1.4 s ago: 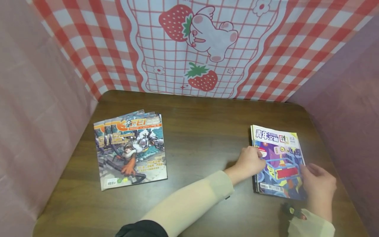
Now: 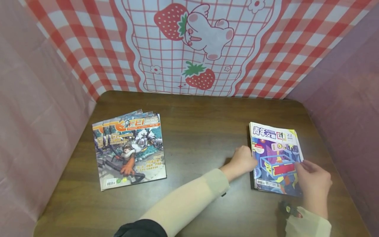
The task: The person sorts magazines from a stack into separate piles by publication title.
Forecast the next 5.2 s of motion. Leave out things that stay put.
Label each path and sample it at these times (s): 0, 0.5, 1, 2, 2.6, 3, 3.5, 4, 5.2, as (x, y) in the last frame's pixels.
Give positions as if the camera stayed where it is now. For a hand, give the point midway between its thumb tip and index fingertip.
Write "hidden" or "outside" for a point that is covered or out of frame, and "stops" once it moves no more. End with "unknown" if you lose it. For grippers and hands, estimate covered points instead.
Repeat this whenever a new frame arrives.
purple illustrated magazine, issue 22: (277, 159) (278, 159) (279, 158) (286, 149) (276, 141) (266, 137) (253, 136) (240, 136) (211, 136)
left hand: (255, 162) (260, 161) (260, 161) (267, 150) (256, 143) (245, 140) (233, 138) (220, 139) (193, 142)
right hand: (304, 160) (303, 160) (306, 162) (312, 161) (304, 153) (294, 148) (281, 143) (268, 140) (236, 137)

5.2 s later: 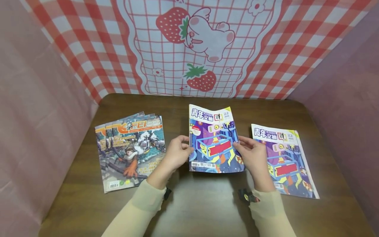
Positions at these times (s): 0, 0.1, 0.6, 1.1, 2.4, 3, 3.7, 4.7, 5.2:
purple illustrated magazine, issue 22: (214, 139) (213, 139) (206, 141) (205, 141) (203, 145) stops
left hand: (196, 144) (195, 144) (190, 144) (189, 145) (185, 149) (195, 145) (230, 147) (257, 162) (260, 164)
right hand: (238, 139) (237, 139) (229, 139) (228, 141) (228, 146) (234, 143) (252, 143) (296, 155) (310, 161)

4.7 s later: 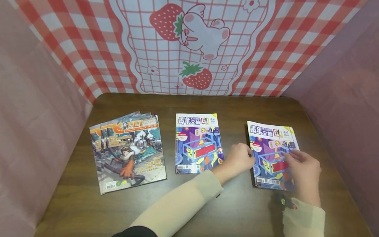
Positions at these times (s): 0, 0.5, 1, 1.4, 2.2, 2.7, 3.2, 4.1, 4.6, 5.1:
purple illustrated magazine, issue 22: (276, 155) (276, 155) (275, 156) (276, 156) (277, 153) (275, 150) (271, 144) (253, 139) (237, 137) (223, 138)
right hand: (292, 151) (305, 157) (307, 158) (307, 158) (304, 158) (302, 156) (298, 154) (278, 146) (263, 142) (249, 140)

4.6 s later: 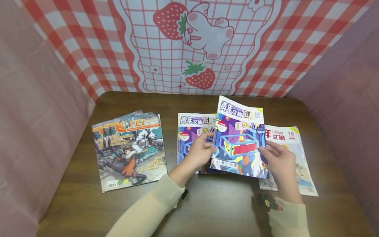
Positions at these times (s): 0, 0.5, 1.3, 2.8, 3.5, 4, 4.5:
purple illustrated magazine, issue 22: (240, 138) (225, 138) (210, 139) (203, 144) stops
left hand: (219, 141) (204, 142) (190, 144) (184, 154) (187, 144) (201, 143) (221, 146)
right hand: (266, 143) (251, 141) (233, 140) (229, 146) (233, 145) (238, 144) (251, 144)

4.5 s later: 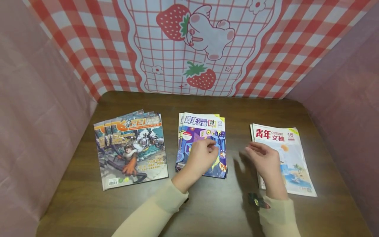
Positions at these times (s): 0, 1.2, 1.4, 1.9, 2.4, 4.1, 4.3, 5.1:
white magazine with red title, issue 16: (282, 159) (282, 159) (282, 159) (282, 159) (280, 158) (279, 152) (281, 150) (274, 144)
left hand: (221, 146) (260, 156) (263, 159) (267, 161) (266, 162) (260, 157) (262, 155) (253, 148)
right hand: (251, 145) (296, 154) (303, 157) (309, 163) (309, 163) (303, 162) (303, 161) (298, 156)

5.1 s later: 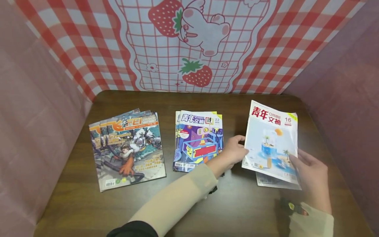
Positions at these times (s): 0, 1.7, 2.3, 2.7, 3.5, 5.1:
white magazine with red title, issue 16: (271, 141) (280, 132) (288, 134) (290, 133) (294, 141) (290, 149)
left hand: (251, 145) (262, 137) (268, 140) (270, 140) (274, 147) (257, 154)
right hand: (296, 152) (308, 153) (316, 156) (316, 156) (323, 163) (319, 169)

